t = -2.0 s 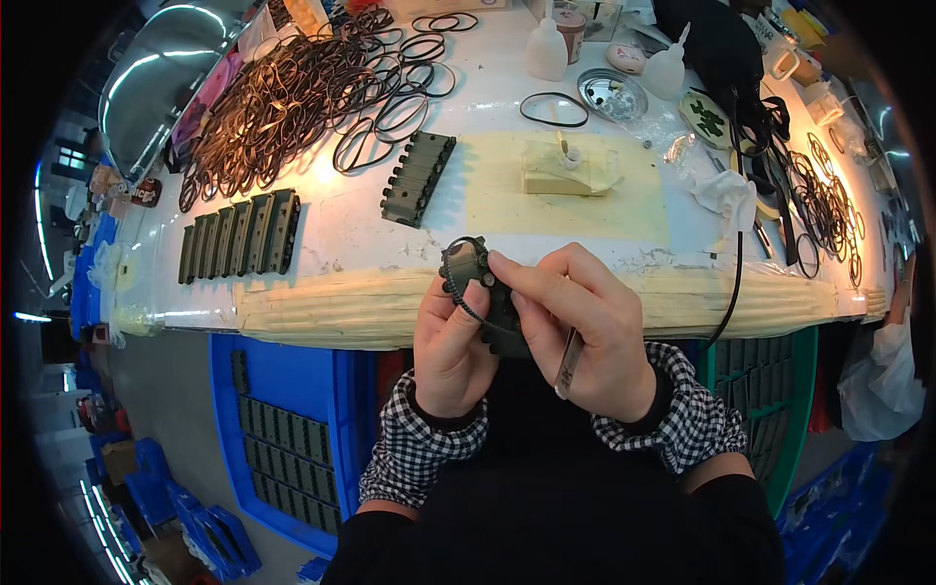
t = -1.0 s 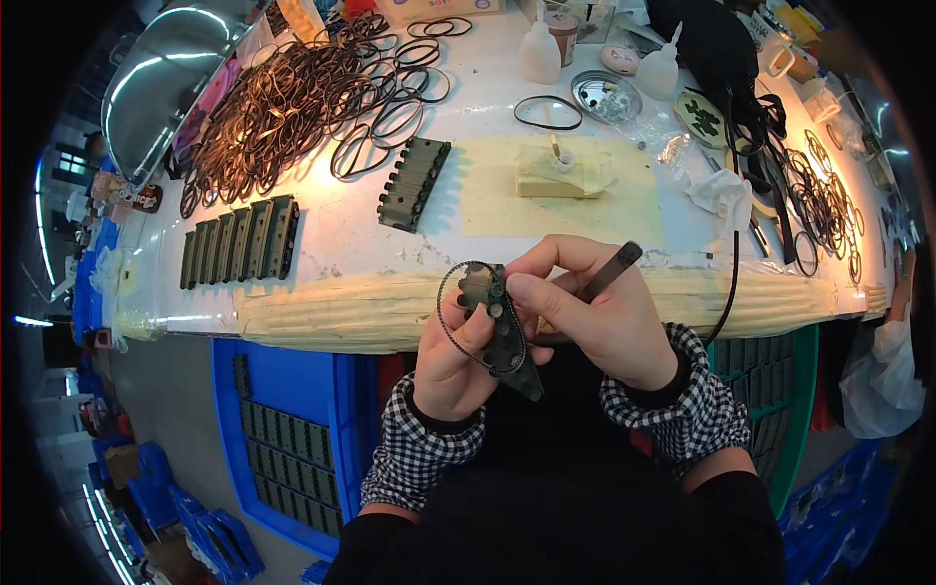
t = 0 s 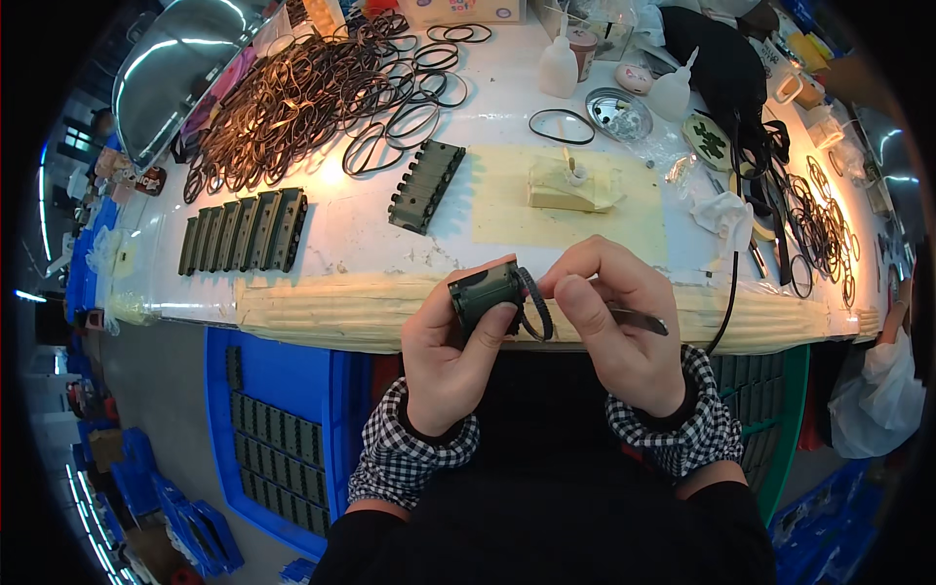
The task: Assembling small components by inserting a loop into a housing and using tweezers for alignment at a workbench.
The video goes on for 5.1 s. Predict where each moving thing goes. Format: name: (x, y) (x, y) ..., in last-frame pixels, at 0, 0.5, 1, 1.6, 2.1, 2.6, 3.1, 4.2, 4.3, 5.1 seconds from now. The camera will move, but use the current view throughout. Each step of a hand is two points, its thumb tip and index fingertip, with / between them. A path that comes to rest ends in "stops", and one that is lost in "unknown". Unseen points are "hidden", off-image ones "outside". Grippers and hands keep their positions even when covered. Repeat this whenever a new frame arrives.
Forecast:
dark green model tank housing: (484, 295) (472, 295) (495, 307) (489, 305) (493, 306) (490, 306) (441, 306) (431, 321) (431, 325) (447, 310)
black rubber track loop: (534, 304) (516, 299) (522, 298) (521, 302) (527, 306) (527, 316) (479, 297) (444, 334) (440, 337) (463, 312)
metal tweezers: (626, 316) (601, 333) (597, 322) (597, 323) (596, 314) (589, 303) (550, 321) (499, 421) (512, 426) (563, 407)
left hand: (507, 309)/(504, 263) (497, 301)/(486, 265) (510, 298)/(505, 267) (509, 302)/(498, 277) (512, 303)/(504, 278) (512, 303)/(501, 276) (465, 299)/(463, 274) (407, 320)/(436, 300) (388, 312)/(422, 297) (411, 285)/(435, 267)
right hand: (550, 290)/(551, 290) (532, 323)/(540, 328) (530, 302)/(540, 312) (529, 306)/(540, 312) (533, 300)/(543, 310) (524, 297)/(551, 313) (484, 308)/(505, 319) (450, 383)/(469, 361) (467, 400)/(477, 374) (529, 364)/(501, 345)

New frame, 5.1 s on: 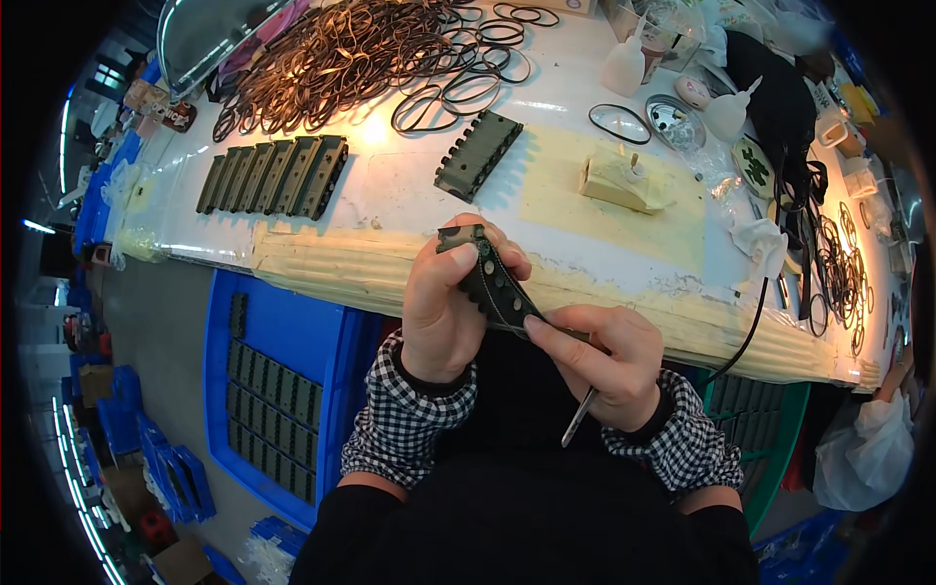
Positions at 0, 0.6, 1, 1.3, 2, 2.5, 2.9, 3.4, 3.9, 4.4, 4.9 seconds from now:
dark green model tank housing: (490, 281) (491, 269) (502, 275) (494, 268) (498, 263) (496, 265) (494, 266) (490, 270) (477, 261) (484, 267) (495, 276)
black rubber track loop: (505, 287) (503, 274) (520, 280) (514, 272) (517, 261) (515, 261) (514, 262) (503, 265) (486, 251) (497, 253) (515, 269)
metal tweezers: (586, 399) (574, 386) (579, 392) (591, 384) (587, 365) (575, 386) (581, 385) (591, 371) (547, 392) (583, 379) (603, 368)
left hand: (458, 248)/(484, 235) (459, 221)/(480, 229) (475, 225)/(499, 224) (465, 218)/(488, 225) (473, 209)/(503, 206) (468, 214)/(501, 207) (464, 215)/(498, 207) (449, 206)/(490, 216) (418, 211)/(453, 199) (421, 225)/(464, 208) (452, 235)/(485, 222)
right hand: (558, 351)/(537, 327) (545, 337)/(548, 320) (555, 342)/(555, 328) (558, 338)/(554, 324) (558, 328)/(555, 317) (563, 337)/(561, 316) (553, 335)/(553, 324) (537, 333)/(550, 313) (535, 326)/(541, 290) (544, 314)/(559, 298) (557, 306)/(571, 292)

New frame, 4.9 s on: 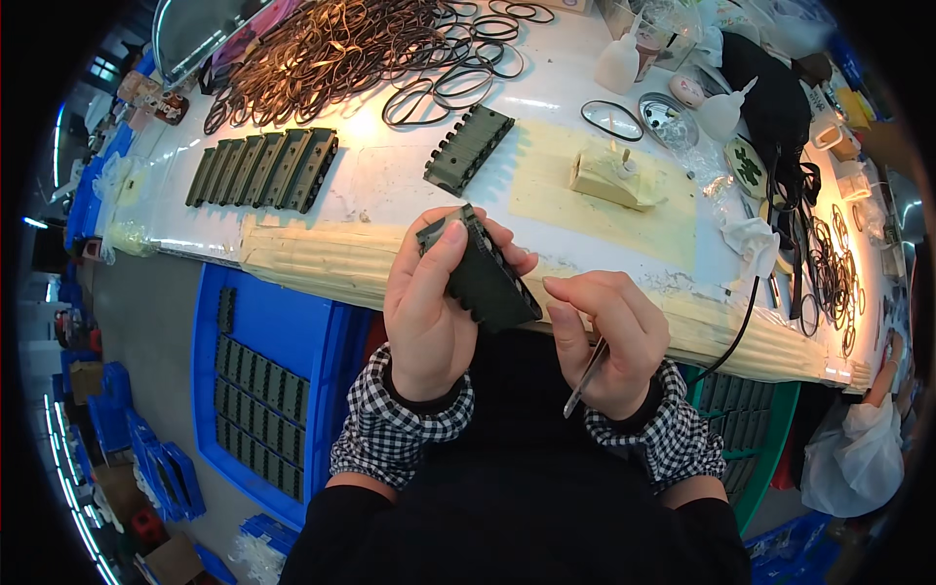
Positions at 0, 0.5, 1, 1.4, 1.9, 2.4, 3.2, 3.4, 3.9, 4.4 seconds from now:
dark green model tank housing: (483, 271) (488, 276) (497, 282) (499, 279) (493, 273) (492, 289) (484, 291) (484, 293) (504, 312) (502, 305)
black rubber track loop: (503, 263) (521, 275) (531, 285) (533, 283) (527, 270) (516, 288) (497, 292) (496, 294) (511, 315) (511, 313)
metal tweezers: (592, 364) (608, 319) (619, 304) (620, 308) (581, 366) (597, 367) (584, 382) (582, 386) (643, 357) (601, 335)
left hand: (440, 228)/(473, 216) (505, 277)/(508, 249) (513, 284)/(520, 257) (509, 279)/(522, 257) (502, 275)/(514, 246) (481, 272)/(500, 255) (479, 294)/(486, 272) (479, 298)/(483, 275) (449, 275)/(478, 269) (454, 269)/(481, 264)
right hand: (546, 301)/(560, 287) (532, 295)/(544, 274) (538, 304)/(543, 296) (545, 294)/(545, 289) (532, 294)/(554, 285) (540, 304)/(551, 288) (521, 322)/(525, 304) (518, 323)/(520, 303) (726, 393)/(593, 317) (541, 338)/(545, 292)

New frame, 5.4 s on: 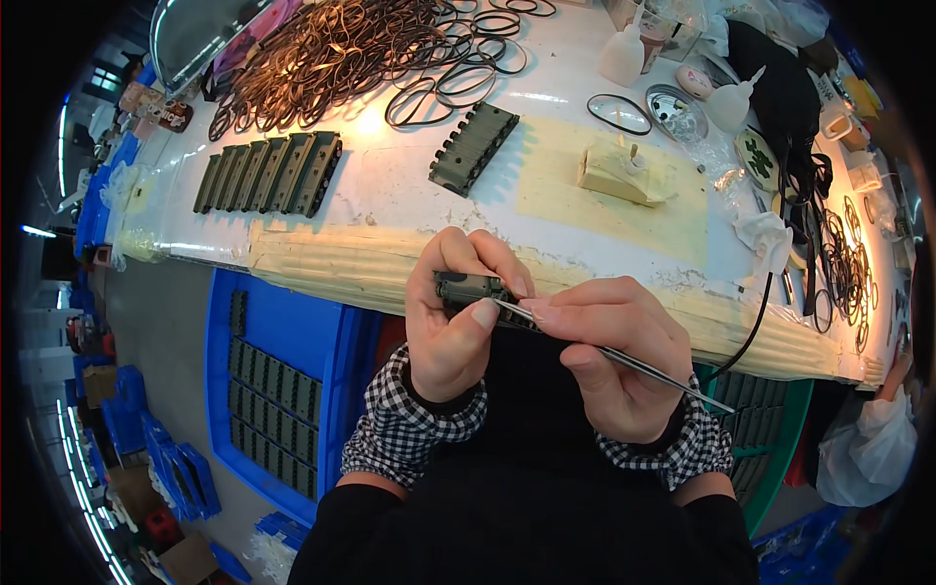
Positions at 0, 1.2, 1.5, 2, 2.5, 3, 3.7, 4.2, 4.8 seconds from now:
dark green model tank housing: (486, 297) (498, 297) (499, 305) (503, 306) (520, 312) (546, 292) stops
black rubber track loop: (510, 306) (509, 303) (512, 312) (516, 313) (527, 317) (550, 295) stops
metal tweezers: (614, 355) (597, 374) (604, 348) (612, 343) (650, 342) (683, 191) (650, 230) stops
thin glue applicator needle: (633, 151) (633, 151) (633, 151) (633, 151) (633, 151) (633, 151) (575, 217) stops
left hand: (491, 307)/(474, 288) (478, 298)/(478, 283) (469, 290)/(471, 280) (470, 295)/(475, 278) (474, 276)/(491, 272) (507, 240)/(525, 245) (506, 245)/(538, 238) stops
right hand: (543, 357)/(546, 318) (533, 358)/(534, 324) (537, 343)/(539, 308) (539, 339)/(540, 304) (581, 346)/(582, 300) (649, 163)/(660, 148) (605, 200)/(592, 205) unknown

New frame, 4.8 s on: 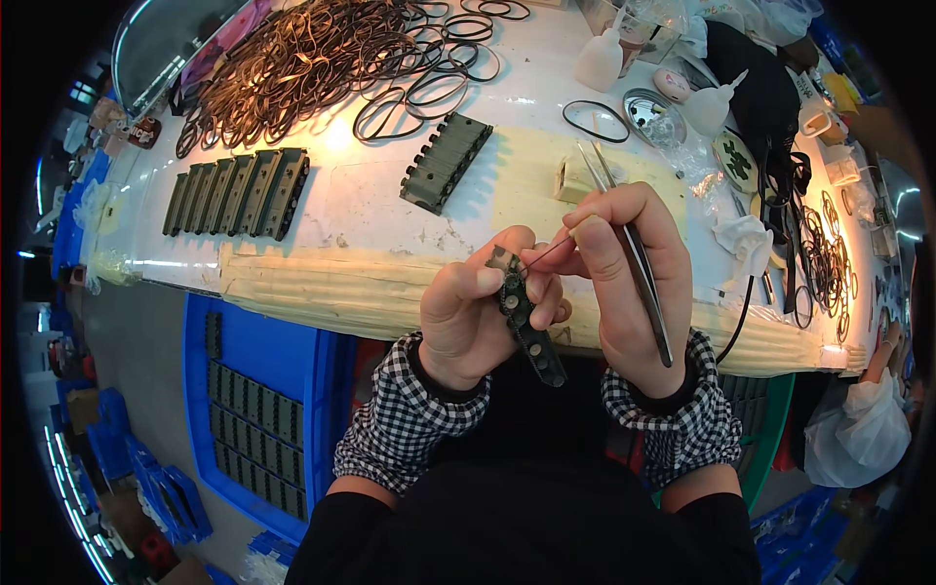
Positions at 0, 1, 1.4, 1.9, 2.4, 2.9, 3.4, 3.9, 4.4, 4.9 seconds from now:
dark green model tank housing: (524, 314) (524, 315) (524, 316) (517, 312) (514, 311) (512, 311) (517, 312) (517, 311) (502, 303) (479, 303)
black rubber track loop: (529, 319) (529, 320) (530, 321) (525, 317) (523, 315) (520, 316) (524, 316) (524, 315) (521, 315) (510, 308)
metal tweezers: (632, 250) (639, 248) (674, 213) (631, 320) (615, 321) (609, 344) (614, 334) (615, 333) (633, 334) (633, 346)
thin glue applicator needle: (556, 244) (560, 255) (628, 169) (616, 159) stops
left hand: (482, 269)/(514, 259) (483, 269)/(505, 269) (480, 276)/(505, 270) (469, 286)/(488, 280) (467, 283)/(486, 277) (466, 287)/(486, 277) (470, 283)/(489, 277) (469, 286)/(489, 276) (479, 301)/(479, 280) (499, 320)/(483, 289)
right hand: (592, 221)/(576, 226) (604, 226)/(596, 220) (643, 162)/(654, 154) (570, 319)/(570, 278) (550, 324)/(551, 290) (537, 331)/(546, 308) (546, 326)/(553, 302) (547, 327)/(554, 300) (577, 330)/(571, 305) (574, 341)/(567, 316)

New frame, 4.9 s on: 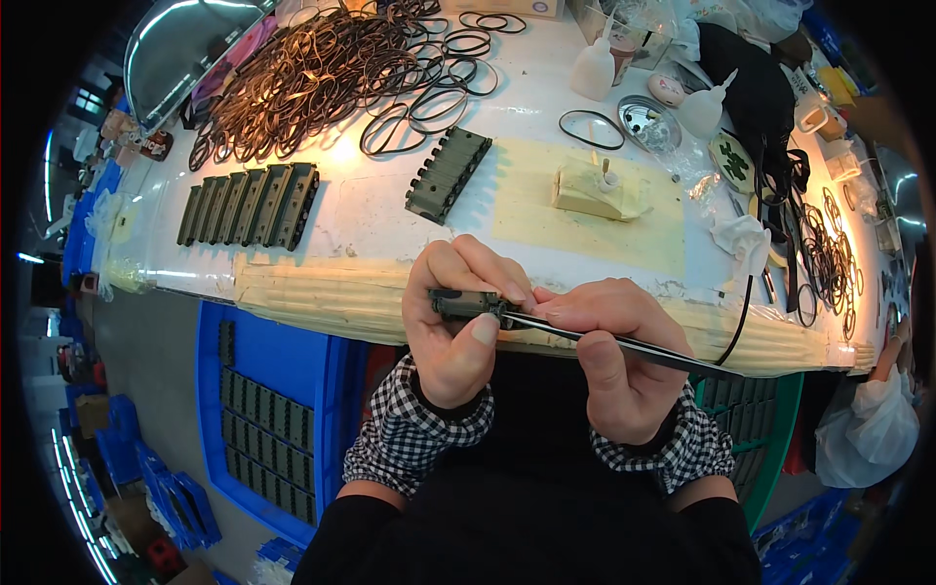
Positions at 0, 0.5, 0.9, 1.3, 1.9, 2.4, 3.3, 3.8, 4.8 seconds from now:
dark green model tank housing: (477, 306) (476, 308) (473, 306) (507, 309) (493, 279) (506, 264) (522, 271) (517, 274) (498, 280)
black rubber track loop: (506, 310) (508, 311) (505, 307) (518, 314) (527, 283) (536, 268) (551, 264) (552, 268) (530, 285)
metal tweezers: (623, 344) (627, 345) (627, 309) (675, 300) (713, 265) (689, 228) (657, 250) (682, 236) (651, 209)
thin glue applicator needle: (605, 165) (605, 165) (605, 165) (605, 165) (605, 165) (627, 158) (586, 236) (602, 213) (611, 176)
left hand: (495, 321)/(481, 293) (499, 319)/(479, 293) (501, 316)/(480, 293) (461, 288)/(474, 280) (503, 292)/(505, 248) (517, 279)/(517, 230) (528, 283)/(546, 243) (523, 287)/(540, 247) (514, 292)/(515, 240)
right hand: (566, 340)/(559, 316) (564, 337)/(557, 314) (574, 306)/(556, 306) (673, 291)/(622, 272) (660, 201)/(657, 189) (640, 168)/(652, 158) (602, 224)/(600, 219) (631, 192)/(625, 189) (628, 168)/(634, 162)

